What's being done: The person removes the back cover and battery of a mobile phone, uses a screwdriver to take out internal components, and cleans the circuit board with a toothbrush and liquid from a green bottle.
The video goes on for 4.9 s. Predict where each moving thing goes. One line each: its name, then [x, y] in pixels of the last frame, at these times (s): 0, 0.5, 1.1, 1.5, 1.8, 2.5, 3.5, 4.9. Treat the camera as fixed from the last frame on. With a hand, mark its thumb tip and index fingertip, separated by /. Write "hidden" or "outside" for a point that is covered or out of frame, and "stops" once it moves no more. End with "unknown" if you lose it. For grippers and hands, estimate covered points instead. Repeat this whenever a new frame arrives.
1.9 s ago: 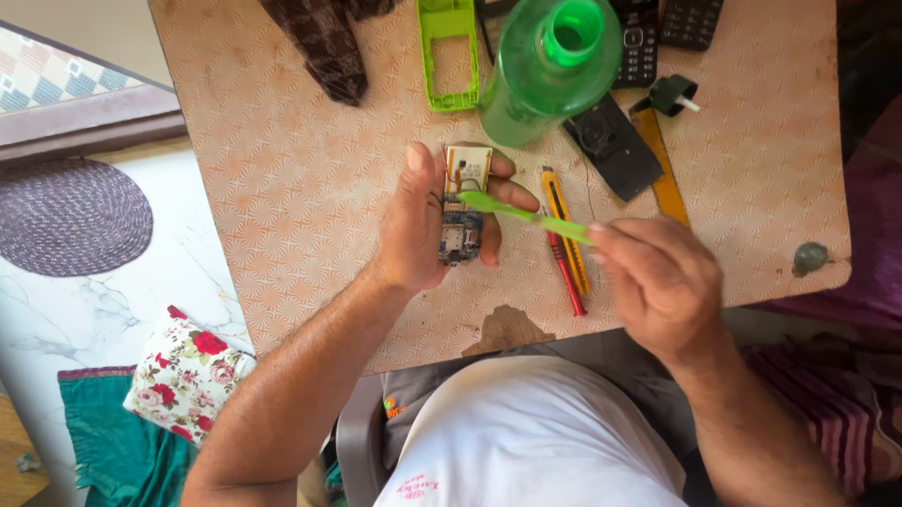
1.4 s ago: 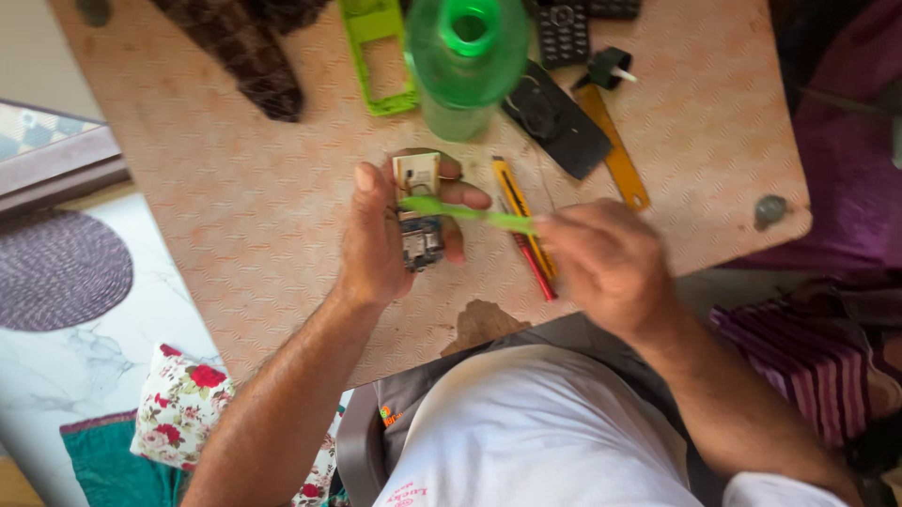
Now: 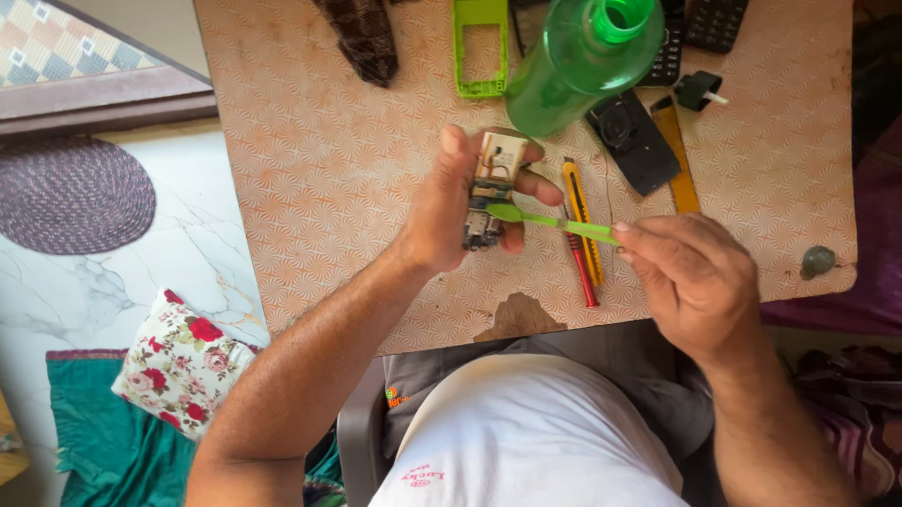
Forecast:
phone circuit board with white screen backing: [493, 189] [495, 189] [488, 184] [491, 182] [491, 187] [489, 180] [479, 173] [483, 182]
green toothbrush: [567, 225] [571, 209] [564, 222] [559, 234] [564, 225] [552, 236] [545, 257] [554, 211]
left hand: [440, 125]/[535, 150] [447, 130]/[537, 153] [438, 122]/[533, 143] [455, 126]/[532, 152] [453, 122]/[535, 155] [452, 109]/[533, 150] [431, 98]/[522, 141] [439, 108]/[522, 147]
right hand: [618, 240]/[615, 225] [628, 233]/[624, 217] [621, 244]/[620, 230] [622, 249]/[615, 236] [620, 240]/[613, 233] [613, 249]/[605, 242] [596, 284]/[589, 264] [607, 240]/[607, 222]

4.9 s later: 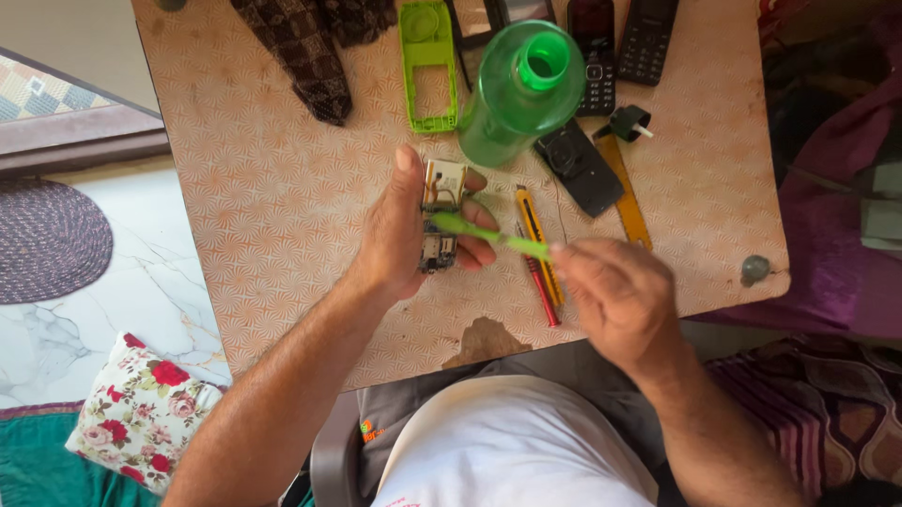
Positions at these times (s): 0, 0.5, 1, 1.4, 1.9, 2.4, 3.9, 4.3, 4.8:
phone circuit board with white screen backing: [441, 215] [435, 198] [422, 193] [413, 196] [423, 209] [448, 186] [458, 179] stops
green toothbrush: [509, 241] [502, 232] [497, 248] [486, 247] [492, 256] [517, 214] [497, 228] [517, 216] [495, 251]
green plastic bottle: [520, 94] [520, 94] [520, 94] [680, 29] [764, 40] [772, 26] stops
left hand: [395, 150]/[476, 181] [470, 211]/[471, 176] [450, 219]/[460, 179] [443, 221]/[452, 179] [450, 233]/[462, 191] [487, 194]/[482, 163] [400, 135]/[488, 139] [399, 131]/[491, 142] [395, 129]/[490, 140]
right hand: [559, 265]/[557, 249] [535, 269]/[551, 230] [517, 159]/[600, 10] [596, 95]/outside [696, 86]/[818, 25] [545, 268]/[564, 213] [528, 266]/[523, 237] [537, 255]/[535, 231] [529, 277]/[521, 253]

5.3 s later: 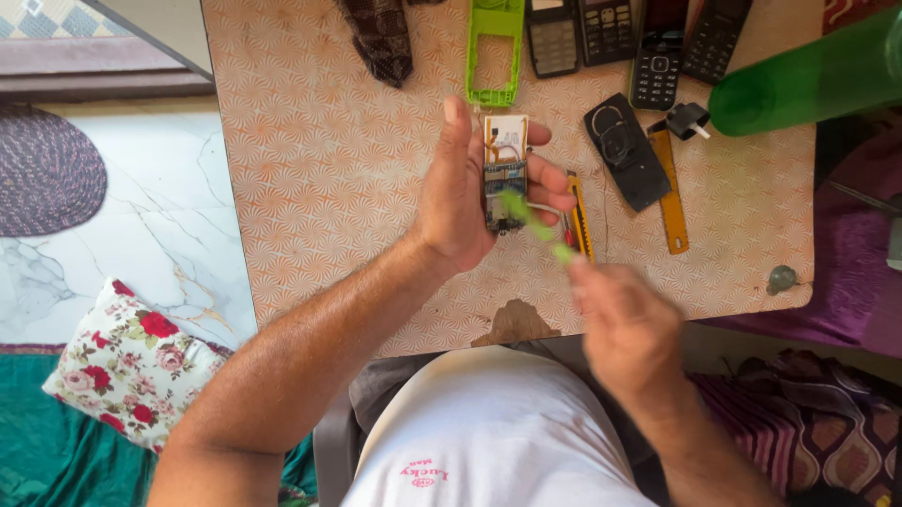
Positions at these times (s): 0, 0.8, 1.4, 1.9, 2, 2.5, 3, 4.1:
green toothbrush: [558, 246] [567, 227] [567, 227] [575, 223] [572, 224] [566, 231] [565, 246] [566, 255]
left hand: [443, 102]/[545, 133] [450, 104]/[553, 137] [459, 106]/[555, 141] [459, 104]/[553, 139] [458, 103]/[553, 139] [454, 101]/[550, 139] [447, 99]/[545, 136] [508, 122]/[539, 136]
right hand: [573, 280]/[573, 256] [589, 260]/[587, 239] [589, 260]/[588, 237] [593, 259]/[595, 237] [593, 260]/[594, 237] [588, 266]/[588, 242] [596, 278]/[590, 255] [602, 283]/[596, 265]

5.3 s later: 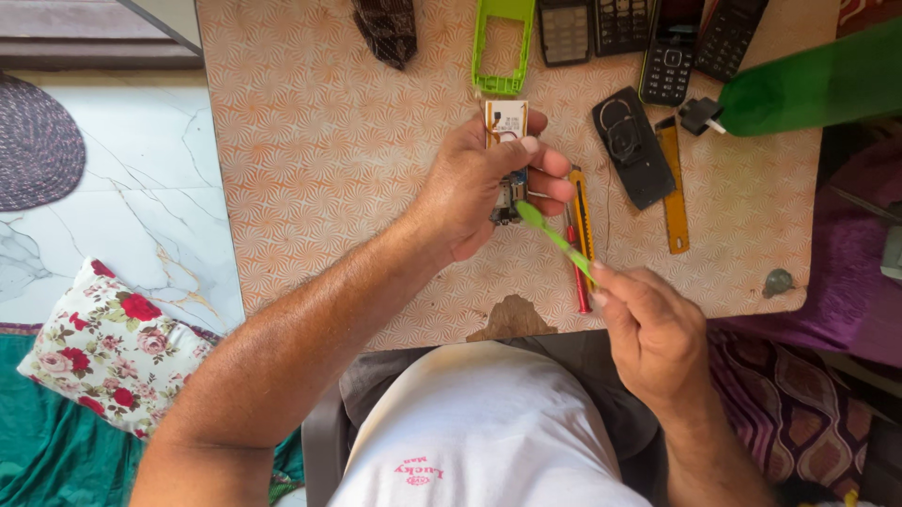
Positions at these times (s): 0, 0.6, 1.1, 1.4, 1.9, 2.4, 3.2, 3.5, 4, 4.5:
green toothbrush: [574, 253] [545, 260] [581, 249] [574, 240] [547, 229] [560, 215] [570, 211] [546, 217] [548, 210] [572, 252]
left hand: [527, 139]/[538, 118] [529, 140]/[541, 119] [528, 140]/[539, 119] [527, 125]/[539, 117] [450, 80]/[552, 116] stops
right hand: [598, 287]/[593, 263] [587, 284]/[581, 260] [605, 285]/[600, 263] [599, 272]/[596, 251] [580, 258]/[580, 233] [585, 254]/[589, 229] [586, 254]/[594, 230] [567, 259]/[570, 231] [568, 251]/[571, 225] [584, 284]/[588, 262]

